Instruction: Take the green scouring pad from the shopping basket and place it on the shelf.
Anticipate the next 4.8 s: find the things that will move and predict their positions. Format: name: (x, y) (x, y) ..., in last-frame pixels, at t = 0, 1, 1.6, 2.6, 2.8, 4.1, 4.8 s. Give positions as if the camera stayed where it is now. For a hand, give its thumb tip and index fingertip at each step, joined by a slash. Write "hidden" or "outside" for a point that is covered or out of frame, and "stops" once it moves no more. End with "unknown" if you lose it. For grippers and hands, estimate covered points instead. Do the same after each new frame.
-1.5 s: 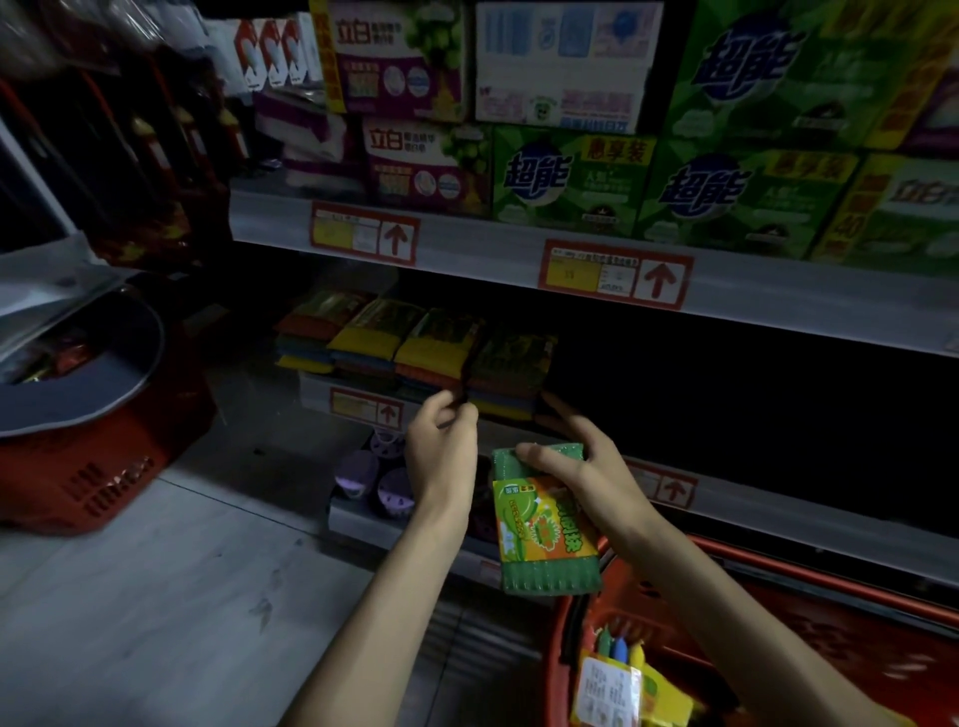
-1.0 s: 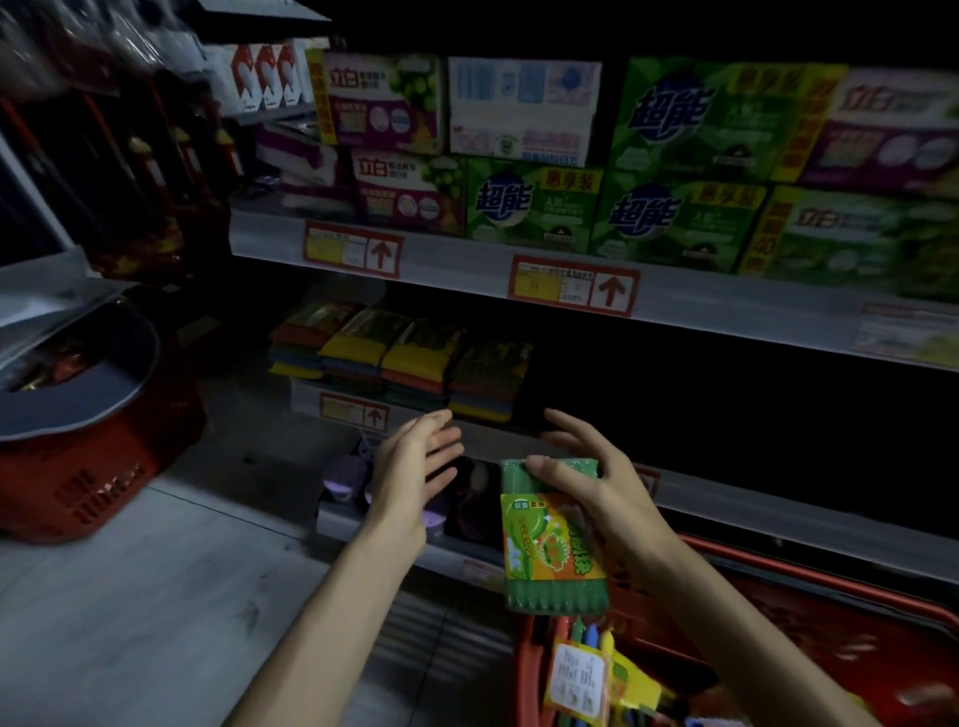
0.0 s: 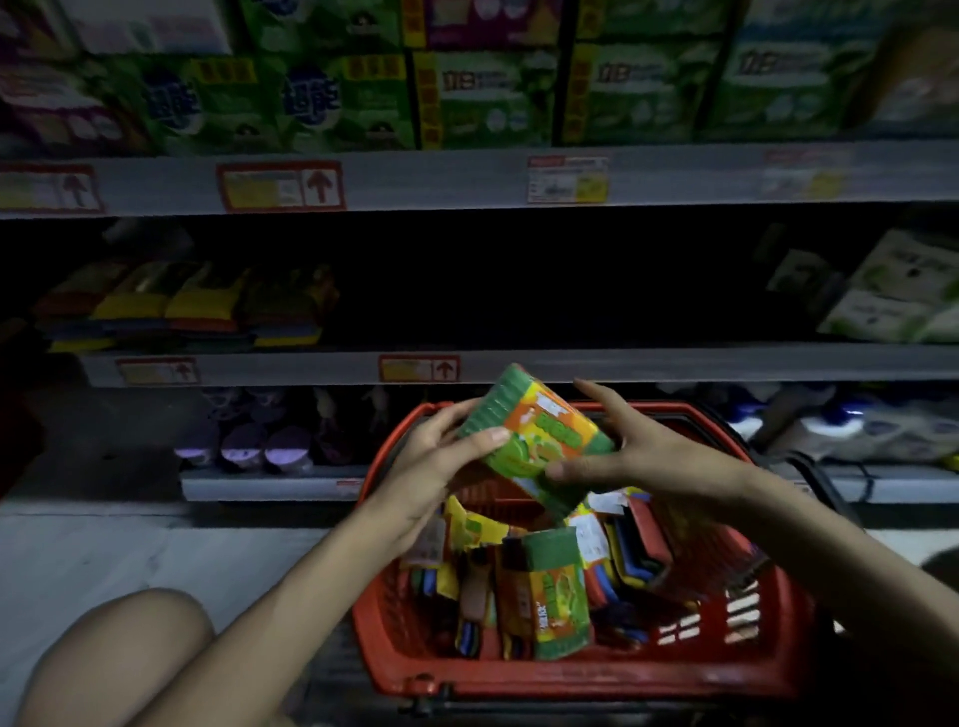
green scouring pad pack: (536, 439) (463, 349) (396, 306) (366, 302) (361, 302) (356, 307) (356, 310)
left hand: (510, 439)/(498, 403) (427, 373)/(414, 379) (351, 329)/(340, 334) (326, 315)/(308, 319) (324, 318)/(309, 321) (308, 343)/(293, 324) (332, 390)/(326, 360)
right hand: (557, 478)/(565, 380) (532, 428)/(529, 377) (390, 397)/(400, 338) (376, 356)/(394, 314) (375, 355)/(389, 313) (370, 357)/(377, 313) (371, 367)/(380, 326)

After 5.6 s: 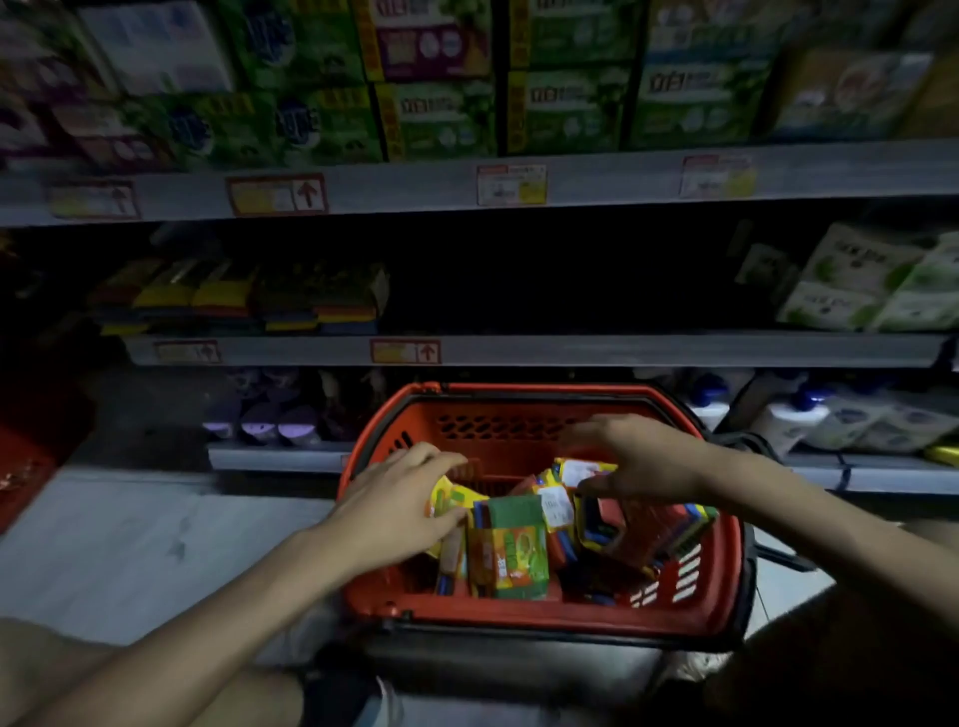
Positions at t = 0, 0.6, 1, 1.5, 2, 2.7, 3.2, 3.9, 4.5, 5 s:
green scouring pad pack: (511, 546) (517, 550) (519, 531) (509, 490) (495, 456) (457, 380) (444, 374) (431, 329) (400, 306) (403, 288)
green scouring pad pack: (667, 532) (661, 527) (660, 521) (638, 520) (613, 532) (568, 443) (573, 434) (511, 455) (432, 438) (402, 435)
left hand: (468, 500)/(470, 446) (548, 533)/(511, 506) (528, 523)/(498, 484) (500, 468)/(473, 471) (486, 448)/(473, 451) (448, 384)/(440, 392) (436, 352)/(417, 347) (409, 335)/(403, 339) (378, 323)/(376, 329) (381, 304)/(372, 309)
right hand: (577, 484)/(556, 440) (614, 492)/(632, 454) (620, 452)/(666, 423) (585, 483)/(623, 455) (587, 513)/(594, 494) (552, 408)/(559, 391) (537, 376)/(535, 357) (464, 410)/(465, 339) (409, 382)/(426, 324) (392, 383)/(427, 314)

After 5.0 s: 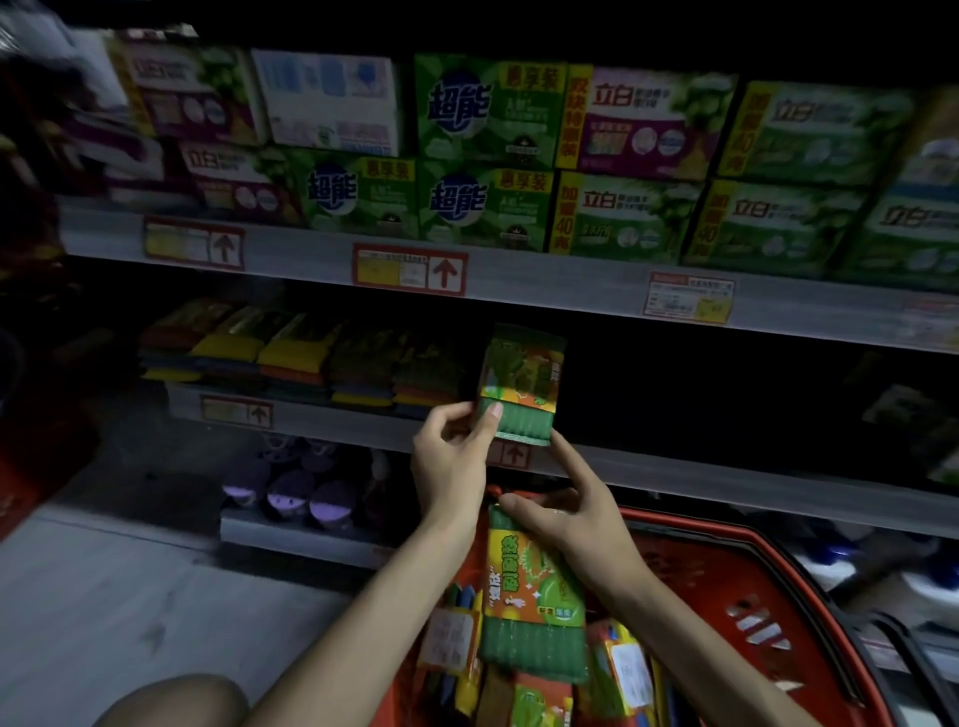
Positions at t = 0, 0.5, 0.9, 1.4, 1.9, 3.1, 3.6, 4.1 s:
green scouring pad pack: (520, 385) (519, 374) (507, 382) (500, 384) stops
green scouring pad pack: (533, 595) (527, 552) (535, 550) (534, 544) (533, 539) (706, 575) (637, 486) (627, 432)
left hand: (494, 402)/(478, 403) (479, 410)/(465, 390) (471, 418)/(454, 394) (461, 420)/(460, 395) (455, 416)/(455, 394) (709, 620)/(648, 541) (646, 528)/(606, 498) (603, 462)/(574, 457)
right hand: (503, 506)/(547, 421) (499, 466)/(524, 410) (494, 462)/(517, 414) (492, 454)/(521, 402) (495, 452)/(528, 404) (720, 481)/(704, 460) (677, 533)/(685, 472) (662, 485)/(671, 468)

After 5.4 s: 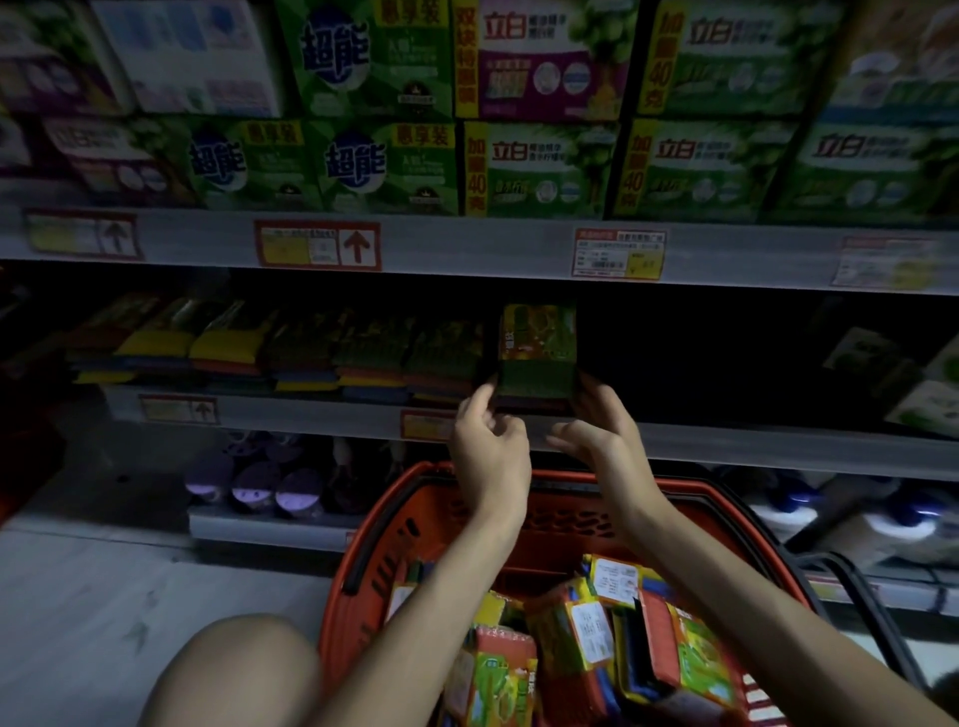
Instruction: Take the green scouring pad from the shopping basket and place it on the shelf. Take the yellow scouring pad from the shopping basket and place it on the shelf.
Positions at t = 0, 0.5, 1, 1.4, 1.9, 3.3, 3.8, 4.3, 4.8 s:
yellow and red scouring pad pack: (494, 678) (494, 678) (494, 678) (494, 678) (494, 678) (494, 678) (502, 698) (496, 680) (501, 610)
red and green scouring pad pack: (575, 648) (575, 648) (575, 648) (575, 648) (575, 648) (575, 648) (563, 649) (562, 639) (606, 591)
left hand: (504, 414)/(482, 377) (497, 410)/(477, 378) (497, 395)/(476, 371) (493, 397)/(478, 370) (493, 405)/(483, 381) (506, 704)/(511, 607) (521, 714)/(504, 641) (512, 721)/(508, 600) (485, 645)/(524, 573)
right hand: (551, 432)/(566, 372) (538, 434)/(553, 372) (547, 419)/(558, 368) (545, 413)/(559, 363) (546, 424)/(558, 367) (648, 718)/(630, 579) (573, 639)/(591, 572) (553, 675)/(562, 579) (600, 640)/(615, 526)

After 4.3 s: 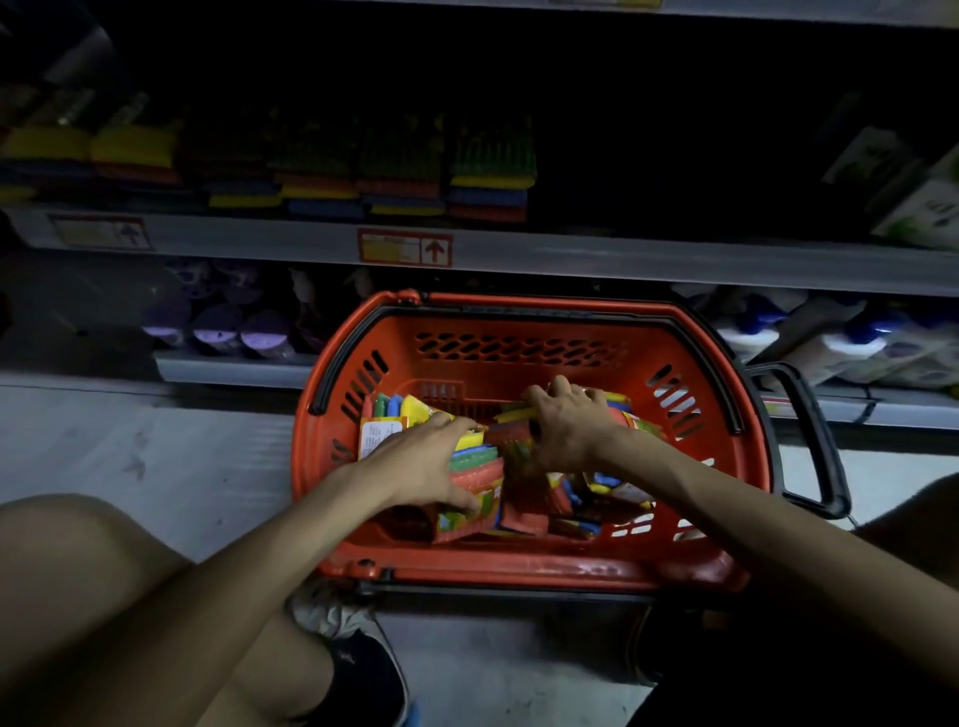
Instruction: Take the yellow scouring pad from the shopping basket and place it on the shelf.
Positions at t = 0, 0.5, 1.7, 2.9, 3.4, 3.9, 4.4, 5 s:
yellow and red scouring pad pack: (468, 480) (470, 418) (464, 397) (479, 432) (500, 412) (494, 390) (502, 377) (547, 369)
yellow and red scouring pad pack: (622, 480) (622, 480) (622, 480) (593, 474) (630, 459) (640, 435) (696, 419) (812, 471)
red and green scouring pad pack: (527, 445) (570, 388) (574, 383) (487, 439) stops
left hand: (480, 506)/(478, 417) (455, 447)/(491, 383) (555, 435)/(532, 359) (487, 459)/(487, 379) (513, 430)/(508, 415) (493, 434)/(490, 379) (509, 369)/(487, 297) (605, 410)/(598, 251)
right hand: (518, 472)/(530, 399) (561, 435)/(583, 337) (591, 429)/(607, 347) (589, 515)/(597, 430) (626, 437)/(609, 389) (635, 392)/(648, 330) (671, 350)/(669, 343) (720, 409)/(685, 362)

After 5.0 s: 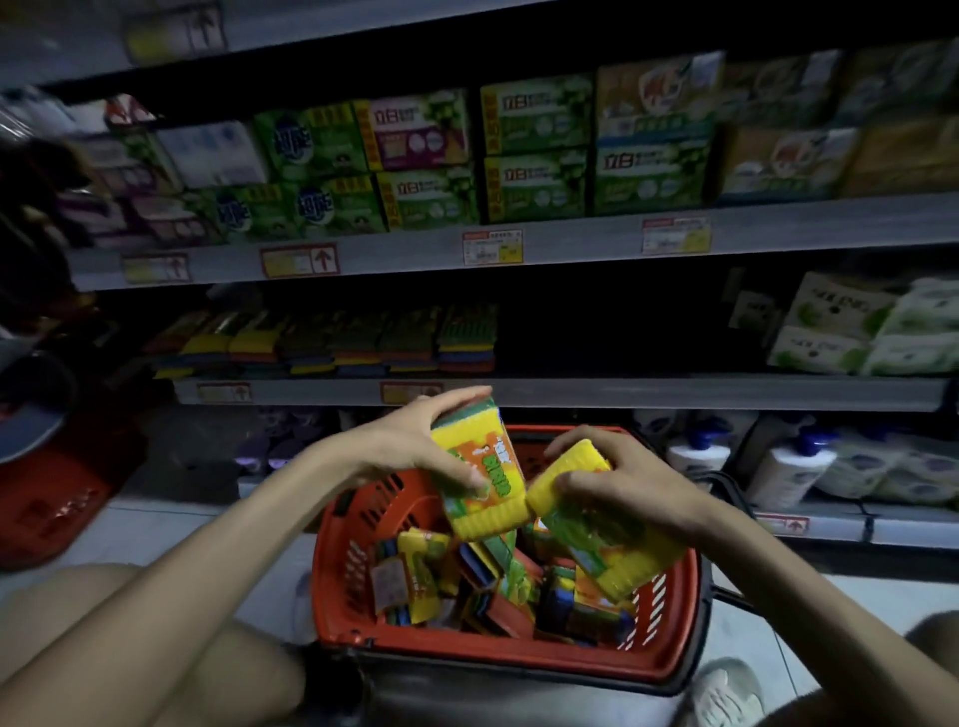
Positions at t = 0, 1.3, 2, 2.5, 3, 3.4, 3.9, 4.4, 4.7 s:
yellow and red scouring pad pack: (478, 468) (508, 345) (535, 322) (521, 320) stops
yellow and red scouring pad pack: (604, 519) (562, 454) (540, 428) (544, 413) (550, 394) (543, 408) (542, 414) (552, 407) (552, 408)
left hand: (488, 485)/(496, 389) (508, 385)/(469, 363) (513, 355)/(504, 336) (499, 358)/(493, 348) (495, 341)/(509, 355) (491, 337)/(506, 359) (485, 350)/(498, 367) (488, 363)/(497, 355) (519, 365)/(531, 361)
right hand: (558, 483)/(547, 455) (543, 424)/(542, 365) (529, 400)/(552, 343) (525, 373)/(548, 334) (535, 358)/(542, 357) (525, 373)/(540, 342) (522, 377)/(542, 338) (538, 371)/(556, 334) (531, 378)/(564, 333)

